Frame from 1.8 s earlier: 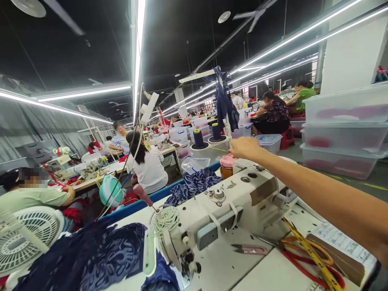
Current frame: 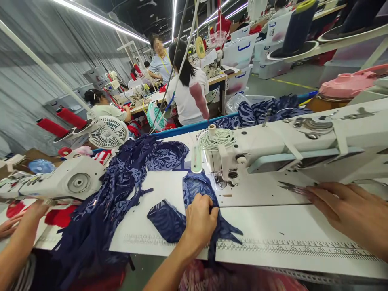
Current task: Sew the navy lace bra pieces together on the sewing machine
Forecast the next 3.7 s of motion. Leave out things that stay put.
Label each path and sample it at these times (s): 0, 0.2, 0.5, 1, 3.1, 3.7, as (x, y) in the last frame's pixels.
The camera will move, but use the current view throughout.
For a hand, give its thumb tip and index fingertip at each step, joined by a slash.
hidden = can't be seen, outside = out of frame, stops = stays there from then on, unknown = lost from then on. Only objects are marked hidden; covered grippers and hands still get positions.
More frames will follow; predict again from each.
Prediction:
navy lace bra piece: (197, 202) (196, 202) (198, 202) (195, 200) (200, 217) (194, 198)
pink thread snips: hidden (301, 192) (307, 194) hidden (261, 192) (261, 192)
left hand: (213, 207)/(213, 209) (213, 209)/(213, 212) (213, 206)/(212, 211) (206, 201)/(208, 208) (201, 247)/(212, 250) (207, 205)/(214, 199)

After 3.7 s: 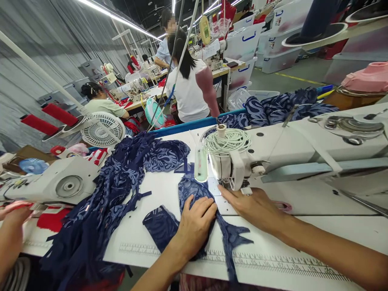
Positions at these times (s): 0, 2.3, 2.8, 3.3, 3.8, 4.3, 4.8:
navy lace bra piece: (195, 202) (197, 203) (198, 203) (200, 202) (207, 197) (208, 196) (206, 194)
left hand: (211, 214)/(219, 206) (215, 205)/(214, 188) (214, 204)/(215, 187) (218, 204)/(217, 184) (221, 196)/(220, 190) (220, 194)/(217, 191) (220, 192)/(219, 185)

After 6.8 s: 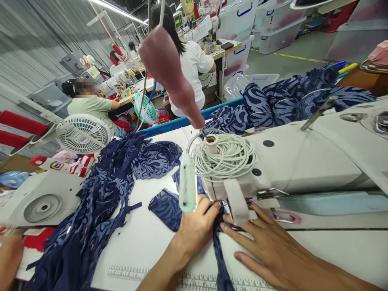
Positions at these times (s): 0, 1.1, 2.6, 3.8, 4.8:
navy lace bra piece: (197, 206) (191, 210) (179, 207) (176, 203) (175, 202)
left hand: (213, 210)/(221, 205) (179, 235)/(190, 220) (214, 216)/(223, 209) (208, 211)/(222, 206) (202, 206)/(214, 205)
right hand: (237, 248)/(222, 227) (269, 220)/(250, 209) (242, 224)/(232, 227) (240, 221)/(234, 229) (240, 207)/(235, 211)

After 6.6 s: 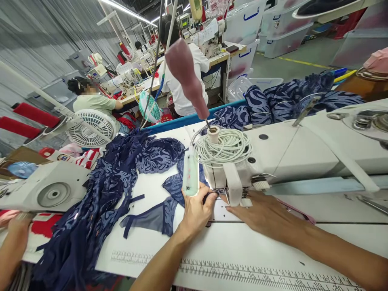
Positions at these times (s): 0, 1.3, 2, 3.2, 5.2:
navy lace bra piece: (178, 195) (177, 195) (176, 195) (178, 191) (165, 210)
left hand: (209, 192)/(215, 196) (214, 194)/(215, 197) (215, 198)/(218, 198) (210, 204)/(220, 198) (165, 211)/(167, 214)
right hand: (234, 204)/(228, 202) (230, 210)/(222, 206) (230, 210)/(222, 207) (241, 207)/(223, 197) (215, 220)/(217, 225)

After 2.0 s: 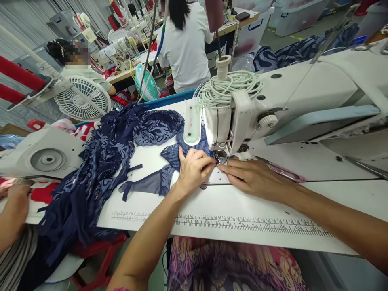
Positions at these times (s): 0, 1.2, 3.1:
navy lace bra piece: (175, 161) (176, 158) (165, 166)
left hand: (213, 163)/(216, 163) (208, 168)/(219, 163) (165, 165)/(166, 171)
right hand: (228, 171)/(220, 170) (238, 171)/(220, 163) (214, 176)/(215, 183)

